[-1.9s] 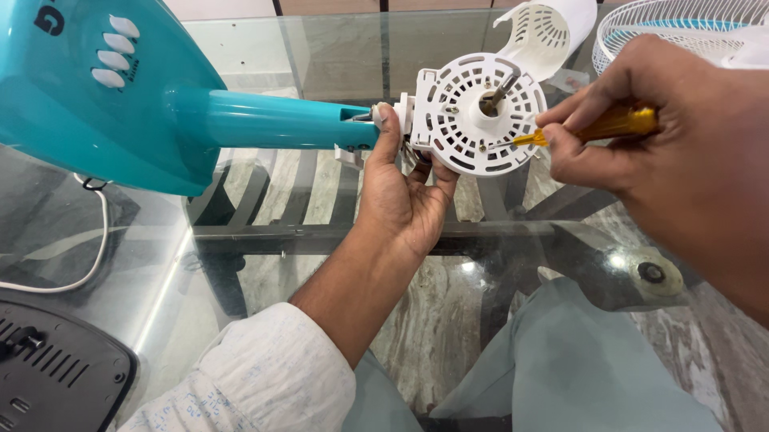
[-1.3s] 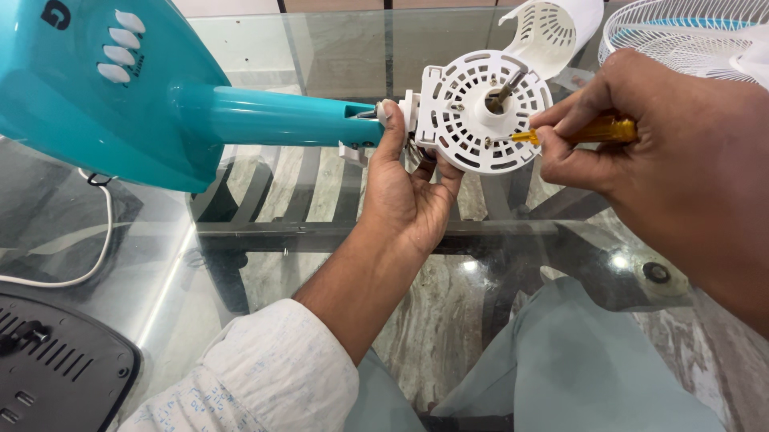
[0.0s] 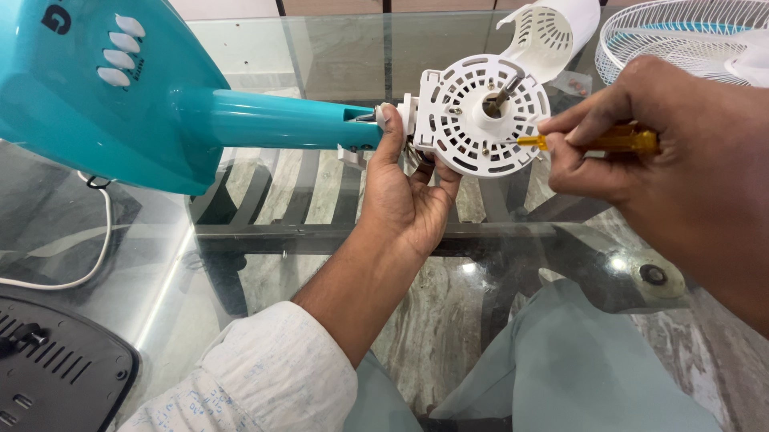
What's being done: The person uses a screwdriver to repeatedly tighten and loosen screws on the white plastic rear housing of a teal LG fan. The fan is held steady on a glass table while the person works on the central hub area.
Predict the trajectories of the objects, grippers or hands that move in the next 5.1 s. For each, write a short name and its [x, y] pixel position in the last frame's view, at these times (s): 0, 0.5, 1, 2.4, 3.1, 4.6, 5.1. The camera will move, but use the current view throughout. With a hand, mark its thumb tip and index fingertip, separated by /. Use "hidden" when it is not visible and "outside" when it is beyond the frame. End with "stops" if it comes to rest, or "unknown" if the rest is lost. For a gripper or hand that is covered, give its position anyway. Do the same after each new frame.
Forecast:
yellow screwdriver: [585, 142] [565, 158] [561, 175] [567, 132] [556, 103] [554, 118] [559, 107]
right hand: [548, 142]/[581, 139] [533, 165]/[559, 155] [529, 197]/[559, 177] [545, 151]/[570, 125] [539, 121]/[569, 68] [559, 130]/[573, 72] [574, 122]/[585, 62]

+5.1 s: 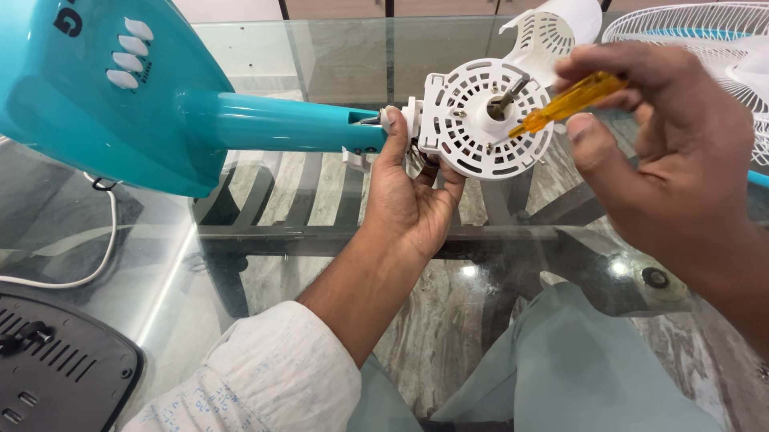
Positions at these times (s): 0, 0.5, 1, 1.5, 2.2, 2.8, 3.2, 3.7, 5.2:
yellow screwdriver: [561, 107] [556, 122] [548, 119] [556, 106] [552, 112] [557, 111] [551, 127] [530, 151] [529, 120]
right hand: [575, 123]/[586, 62] [544, 141]/[570, 69] [540, 146]/[552, 95] [564, 123]/[589, 49] [545, 132]/[563, 67] [543, 127]/[569, 70] [534, 149]/[564, 96] [523, 174]/[531, 132] [518, 124]/[529, 87]

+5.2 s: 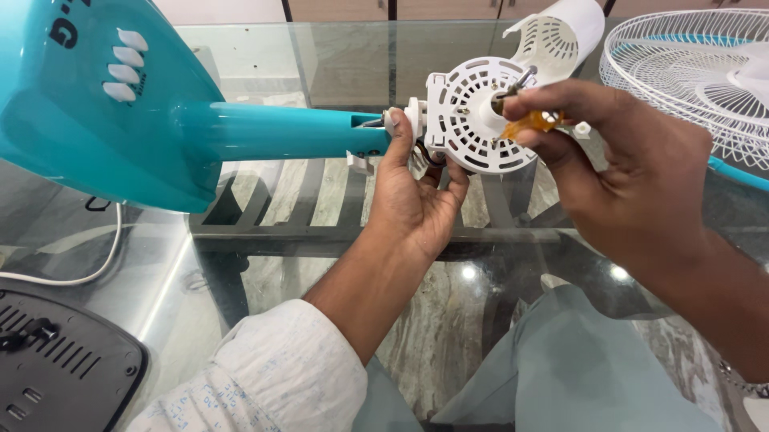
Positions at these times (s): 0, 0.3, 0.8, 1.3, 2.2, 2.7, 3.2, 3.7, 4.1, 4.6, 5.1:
yellow screwdriver: [532, 122] [534, 106] [572, 93] [547, 47] [535, 53] [530, 54] [522, 74] [528, 66] [543, 63] [533, 61] [716, 19]
right hand: [521, 127]/[533, 90] [525, 121]/[554, 88] [579, 94]/[627, 66] [576, 19]/[587, 16] [539, 52]/outside [532, 56]/[538, 5] [520, 57]/[525, 27] [522, 62]/[561, 27] [555, 58]/outside [519, 68]/[537, 32] outside

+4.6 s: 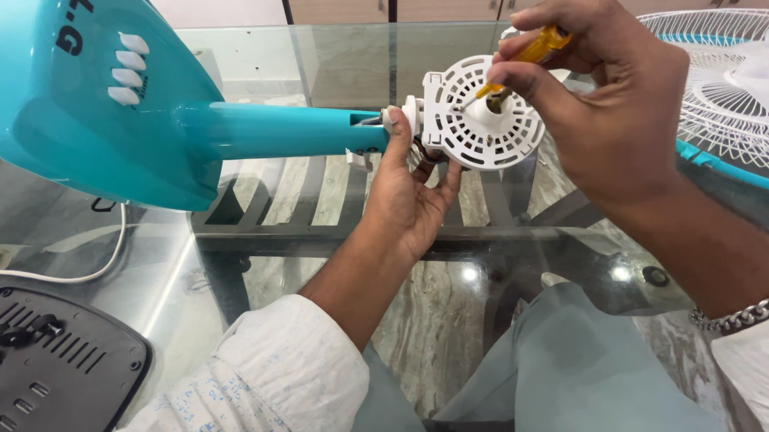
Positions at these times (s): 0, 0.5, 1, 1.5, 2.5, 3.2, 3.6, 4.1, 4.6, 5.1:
teal table fan with white motor housing: [242, 131] [244, 129] [240, 121] [244, 116] stops
yellow screwdriver: [519, 62] [698, 20] [582, 141] [563, 158] [594, 94] [558, 127] [554, 125] [539, 125] [545, 129] [556, 127]
small metal screw: hidden [544, 160] [544, 160] [544, 160] [522, 110] [499, 121] [498, 122] [499, 122] [499, 121] [505, 121]
left hand: [393, 111]/[425, 118] [392, 107]/[424, 121] [385, 99]/[404, 114] [385, 99]/[401, 112] [381, 103]/[414, 116] [384, 103]/[416, 115] stops
right hand: [506, 69]/[522, 35] outside [555, 170]/[555, 145] [531, 177]/[533, 147] [533, 105]/[540, 98] [510, 127]/[514, 120] [509, 130]/[513, 118] [507, 133]/[512, 118] [507, 132]/[516, 117] [513, 125]/[528, 124]

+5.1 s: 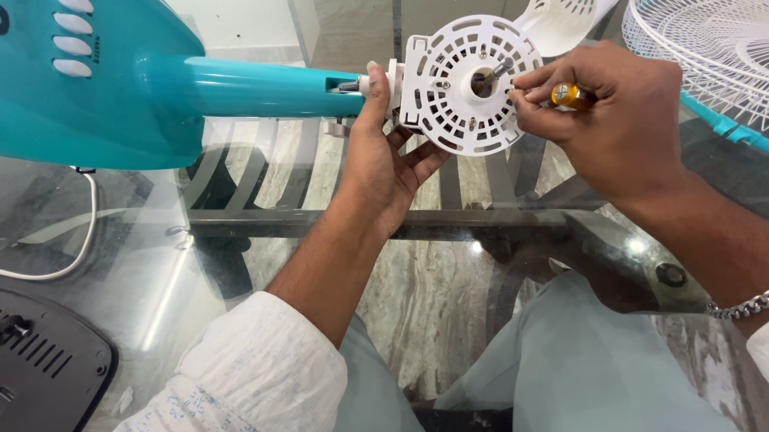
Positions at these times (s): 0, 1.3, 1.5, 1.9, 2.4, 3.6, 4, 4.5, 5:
right hand: [519, 94]/[537, 94] [507, 98]/[530, 82] [507, 99]/[535, 83] [512, 107]/[523, 87] [521, 101]/[532, 81] [522, 104]/[523, 83] [518, 103]/[525, 82] [515, 101]/[525, 70] [513, 102]/[518, 76]

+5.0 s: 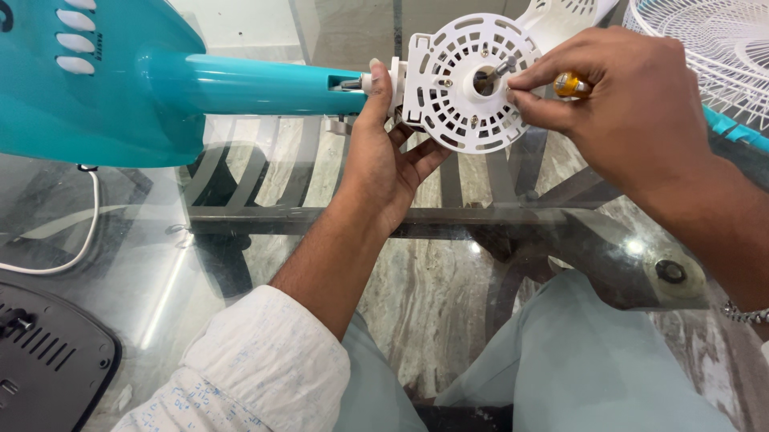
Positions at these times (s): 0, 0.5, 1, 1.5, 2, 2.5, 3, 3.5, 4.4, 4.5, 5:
yellow screwdriver: [571, 85] [577, 82] [608, 56] [659, 45] [632, 82] [615, 77] [607, 78] [607, 74] [594, 61] [588, 67] [766, 49]
right hand: [516, 100]/[521, 74] [521, 99]/[525, 75] [531, 93]/[548, 55] [651, 11]/[640, 18] [582, 94]/[604, 81] [586, 75]/[606, 79] [571, 73]/[594, 76] [574, 70]/[597, 76] [542, 71]/[560, 62] [544, 79]/[561, 61] [640, 57]/[635, 49]

